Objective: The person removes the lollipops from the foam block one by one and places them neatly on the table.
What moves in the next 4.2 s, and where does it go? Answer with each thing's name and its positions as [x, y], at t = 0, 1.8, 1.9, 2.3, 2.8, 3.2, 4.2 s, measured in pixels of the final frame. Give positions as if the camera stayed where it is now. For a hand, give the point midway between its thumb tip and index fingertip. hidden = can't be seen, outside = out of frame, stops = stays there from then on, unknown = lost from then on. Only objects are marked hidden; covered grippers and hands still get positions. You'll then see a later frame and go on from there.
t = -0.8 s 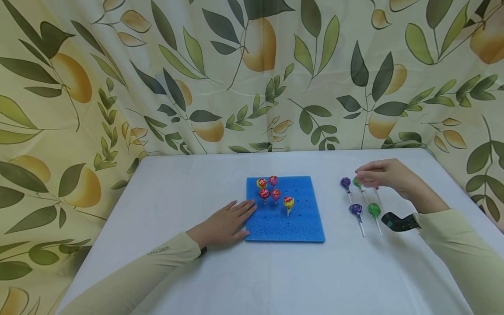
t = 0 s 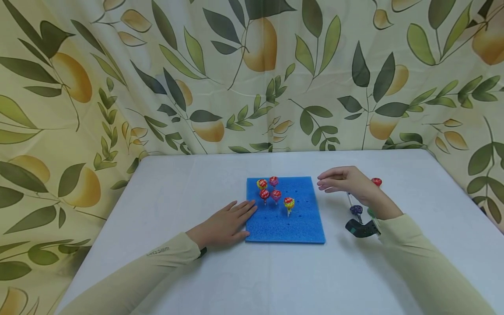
pink lollipop: [274, 182] [274, 182] [274, 182] [274, 182] [274, 180] [275, 177] [279, 168]
right hand: [328, 179] [284, 182] [284, 183] [282, 186] [283, 184] [283, 181] [288, 174]

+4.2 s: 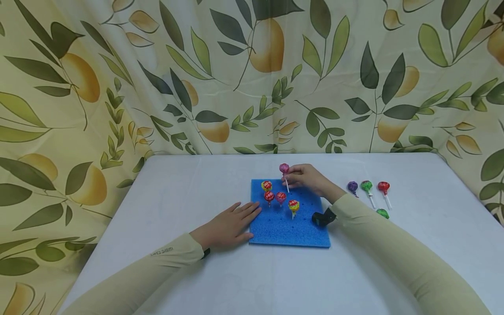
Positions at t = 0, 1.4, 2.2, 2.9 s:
pink lollipop: [284, 170] [295, 174] [317, 174] [349, 177]
right hand: [294, 176] [305, 182] [325, 182] [356, 187]

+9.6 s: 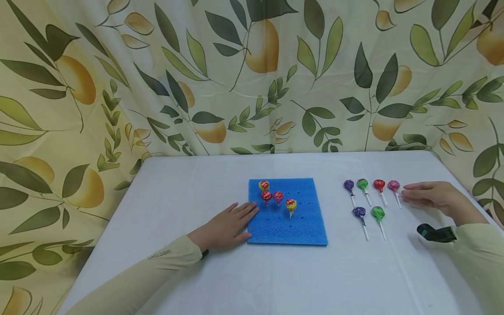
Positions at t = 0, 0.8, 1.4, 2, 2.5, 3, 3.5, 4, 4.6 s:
right hand: [411, 188] [383, 178] [331, 186] [308, 198] [299, 205] [296, 209] stops

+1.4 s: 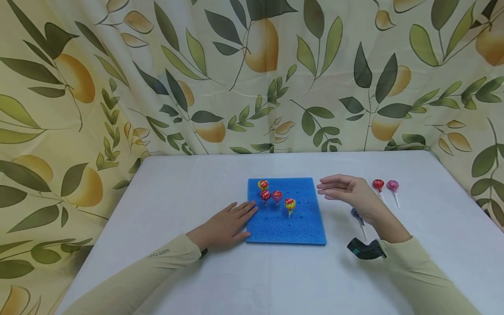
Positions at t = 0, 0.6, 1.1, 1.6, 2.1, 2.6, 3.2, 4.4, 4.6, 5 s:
yellow lollipop: [291, 206] [291, 206] [291, 206] [290, 205] [290, 205] [289, 205] [288, 203] [289, 193] [290, 191] [297, 185]
right hand: [330, 186] [307, 197] [298, 205] [295, 208] [295, 210] [295, 210] [295, 208] [295, 201] [295, 199] [302, 194]

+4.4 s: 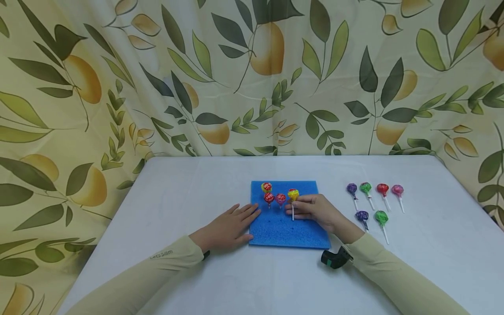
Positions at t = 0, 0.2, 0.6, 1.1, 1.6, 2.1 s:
yellow lollipop: [293, 196] [294, 194] [300, 188] [319, 178] [346, 169] [382, 165]
right hand: [299, 204] [299, 202] [306, 197] [325, 187] [348, 180] [387, 176]

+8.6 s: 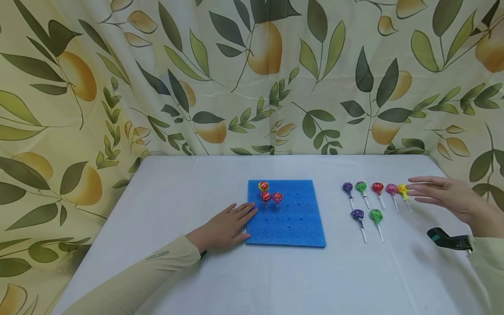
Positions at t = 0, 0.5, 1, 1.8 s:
right hand: [418, 184] [393, 181] [353, 184] [306, 195]

